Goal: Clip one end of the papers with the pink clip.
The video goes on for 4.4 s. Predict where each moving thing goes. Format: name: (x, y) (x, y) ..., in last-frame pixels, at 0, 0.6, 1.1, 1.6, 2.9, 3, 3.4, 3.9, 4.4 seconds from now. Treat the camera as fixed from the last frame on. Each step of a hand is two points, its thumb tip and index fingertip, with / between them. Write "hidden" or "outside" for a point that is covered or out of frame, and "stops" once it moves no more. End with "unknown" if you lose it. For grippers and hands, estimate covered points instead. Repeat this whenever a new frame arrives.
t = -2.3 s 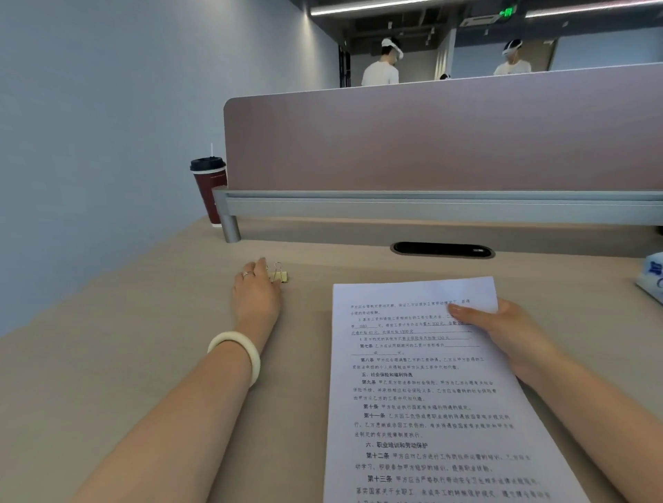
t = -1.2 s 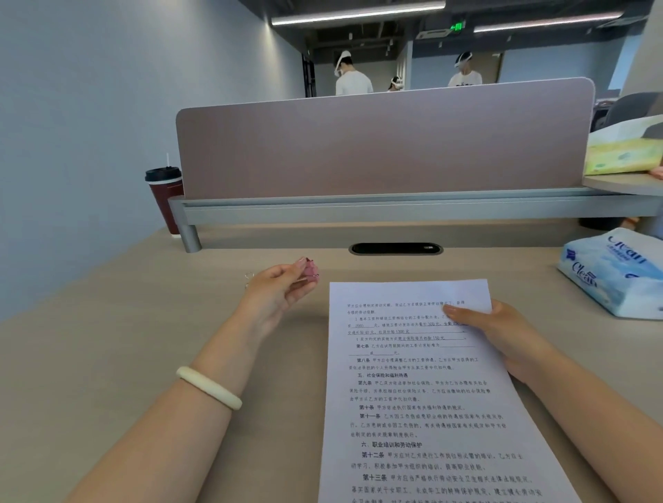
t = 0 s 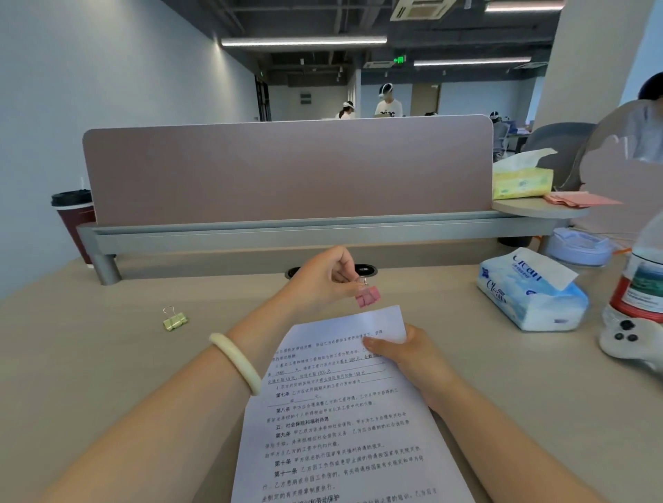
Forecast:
stack of printed white papers: (347, 420) (342, 420) (343, 421) (343, 419) (337, 412) (337, 413) (341, 407) (340, 408) (343, 415)
pink binder clip: (368, 297) (369, 304) (370, 299) (370, 300) (378, 311) (378, 311) (386, 308) stops
left hand: (366, 288)/(352, 277) (368, 294)/(375, 282) (376, 287)/(377, 277) (371, 283)/(362, 276) (359, 315)/(355, 318) (359, 313)/(356, 319) (363, 310)/(360, 314) (367, 310)/(362, 312) (357, 311)/(348, 307)
right hand: (363, 341)/(360, 334) (362, 341)/(359, 334) (362, 342)/(359, 333) (363, 342)/(359, 333) (380, 316)/(375, 313) (378, 313)/(381, 295) (376, 321)/(375, 306) (379, 294)/(377, 313) (377, 323)/(376, 312)

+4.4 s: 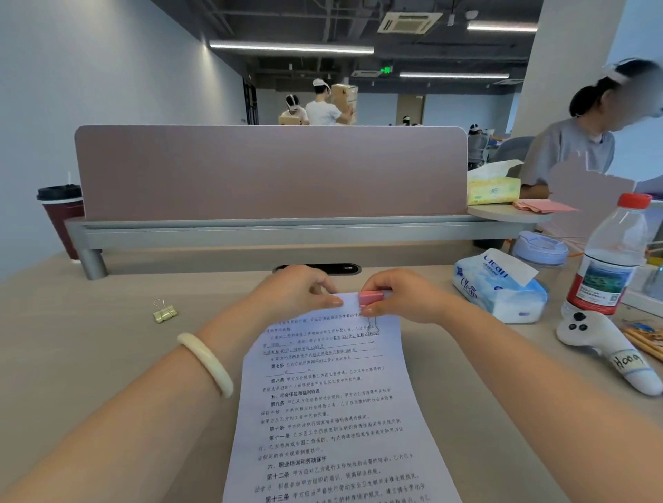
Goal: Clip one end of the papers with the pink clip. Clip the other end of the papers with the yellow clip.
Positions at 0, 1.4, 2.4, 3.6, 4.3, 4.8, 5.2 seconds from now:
stack of printed white papers: (327, 396) (300, 402) (342, 419) (334, 407) (333, 406) stops
pink binder clip: (371, 298) (329, 317) stops
yellow binder clip: (165, 313) (171, 308) (282, 299) (271, 305) (281, 311) (279, 317) (279, 317)
left hand: (342, 301)/(334, 298) (174, 310)/(168, 299) (287, 290)/(284, 289) (274, 295)/(261, 278) (272, 308)/(272, 303) (263, 317)/(261, 322) (262, 317)/(262, 322)
right hand: (360, 312)/(360, 303) (259, 320)/(267, 323) (307, 323)/(310, 328) (295, 321)/(291, 323) (303, 313)/(300, 317) (267, 299)/(273, 305) (268, 301)/(277, 307)

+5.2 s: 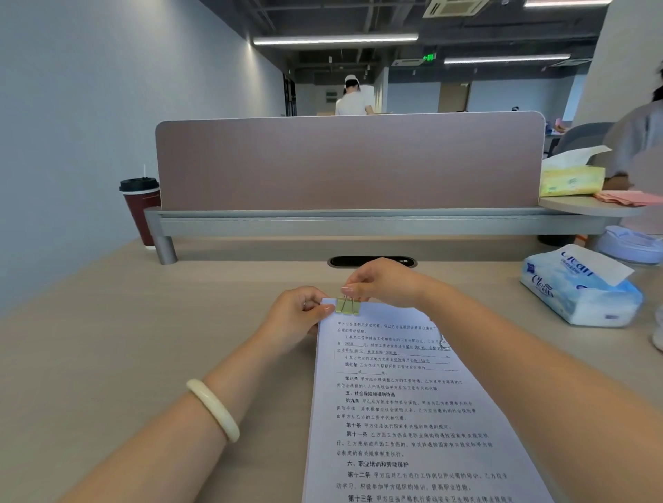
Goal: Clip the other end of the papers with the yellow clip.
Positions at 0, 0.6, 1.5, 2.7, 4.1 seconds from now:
stack of printed white papers: (400, 399) (401, 401) (401, 397) (395, 387) (242, 350)
yellow binder clip: (347, 306) (353, 302) (349, 303) (326, 278) (326, 278)
left hand: (330, 305)/(332, 310) (330, 306)/(343, 317) (328, 310)/(325, 318) (318, 300)/(329, 308) (194, 330)/(188, 321)
right hand: (339, 290)/(344, 297) (345, 282)/(355, 295) (344, 268)/(343, 295) (441, 321)/(434, 334) (282, 329)/(288, 313)

